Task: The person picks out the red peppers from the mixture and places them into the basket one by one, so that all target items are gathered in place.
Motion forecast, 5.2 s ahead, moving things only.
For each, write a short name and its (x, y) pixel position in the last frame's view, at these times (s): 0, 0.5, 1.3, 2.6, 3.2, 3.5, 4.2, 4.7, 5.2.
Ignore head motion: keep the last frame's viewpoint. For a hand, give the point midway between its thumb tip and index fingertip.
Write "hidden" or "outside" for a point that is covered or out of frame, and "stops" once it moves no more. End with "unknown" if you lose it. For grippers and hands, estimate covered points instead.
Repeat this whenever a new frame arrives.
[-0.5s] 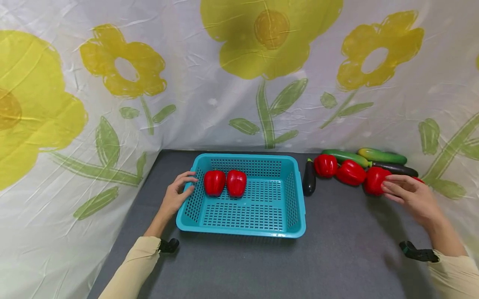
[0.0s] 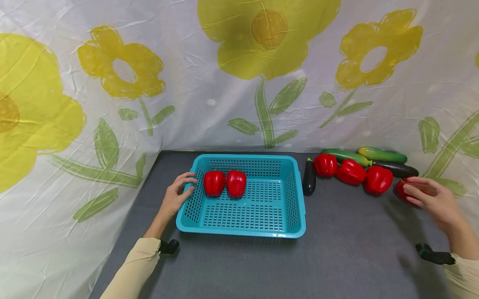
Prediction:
red bell pepper: (409, 192) (409, 192) (413, 190) hidden (410, 186) (407, 185) (398, 181) (386, 178) (369, 176)
right hand: (394, 183) (405, 181) (404, 180) unknown

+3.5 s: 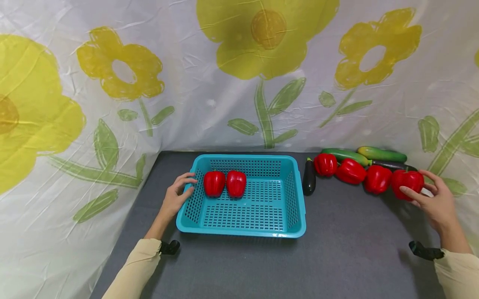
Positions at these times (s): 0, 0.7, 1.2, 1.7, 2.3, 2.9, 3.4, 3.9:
red bell pepper: (407, 184) (398, 181) (386, 177) (369, 176) (350, 173) (330, 167) (315, 164) (298, 159)
right hand: (397, 178) (393, 175) (379, 172) (362, 171) (344, 168) (326, 160) (309, 156) (293, 152)

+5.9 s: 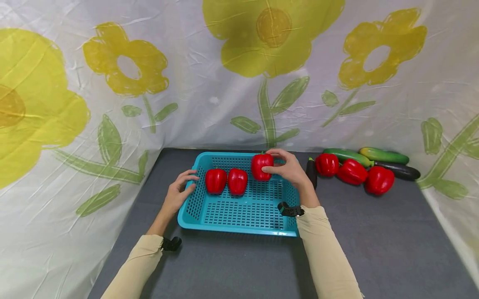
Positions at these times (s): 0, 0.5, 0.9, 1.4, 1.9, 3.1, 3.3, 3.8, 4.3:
red bell pepper: (262, 167) (260, 174) (259, 177) (258, 181) (258, 183) stops
right hand: (257, 161) (255, 166) (252, 169) (251, 173) (251, 175) (253, 164) (256, 162) (267, 157) (277, 159)

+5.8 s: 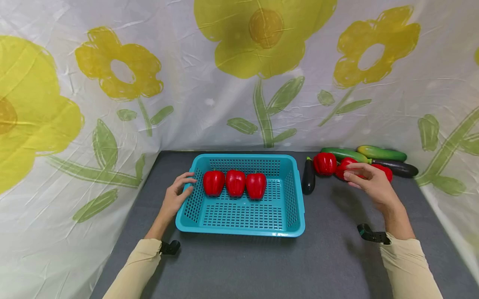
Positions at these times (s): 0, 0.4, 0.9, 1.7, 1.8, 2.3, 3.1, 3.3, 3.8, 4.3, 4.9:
red bell pepper: (379, 177) (379, 177) (379, 177) (378, 178) (378, 178) (378, 178) (382, 180) (384, 179) (385, 176) (377, 173) (358, 168)
right hand: (334, 171) (362, 172) (377, 173) (374, 170) (373, 170) (366, 170) (370, 172) (372, 173) (375, 170) (366, 165) (347, 160)

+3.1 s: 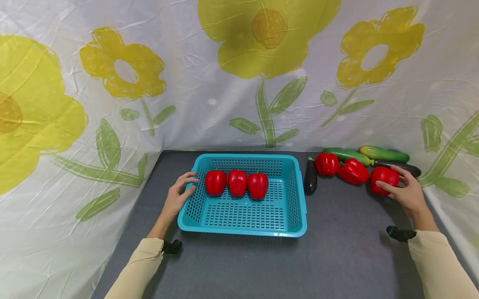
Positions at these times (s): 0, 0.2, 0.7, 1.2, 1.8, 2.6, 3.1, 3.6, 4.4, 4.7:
red bell pepper: (384, 181) (386, 180) (388, 177) (380, 173) (360, 169) (327, 159) (306, 157) (289, 156) (258, 163) (247, 170)
right hand: (372, 172) (374, 173) (377, 170) (368, 166) (349, 160) (318, 152) (299, 150) (283, 150) (252, 157) (241, 163)

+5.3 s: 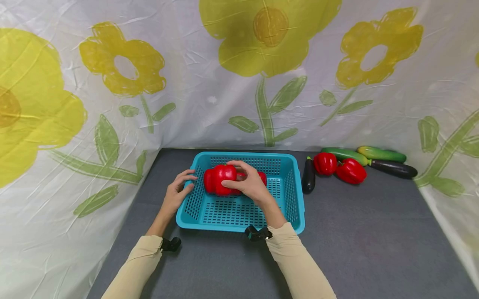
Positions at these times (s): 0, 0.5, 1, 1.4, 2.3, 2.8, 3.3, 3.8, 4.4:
red bell pepper: (225, 179) (213, 186) (207, 194) (205, 199) (212, 205) stops
right hand: (218, 173) (208, 179) (201, 185) (199, 190) (202, 191) (207, 186) (217, 185) (227, 183) (242, 182)

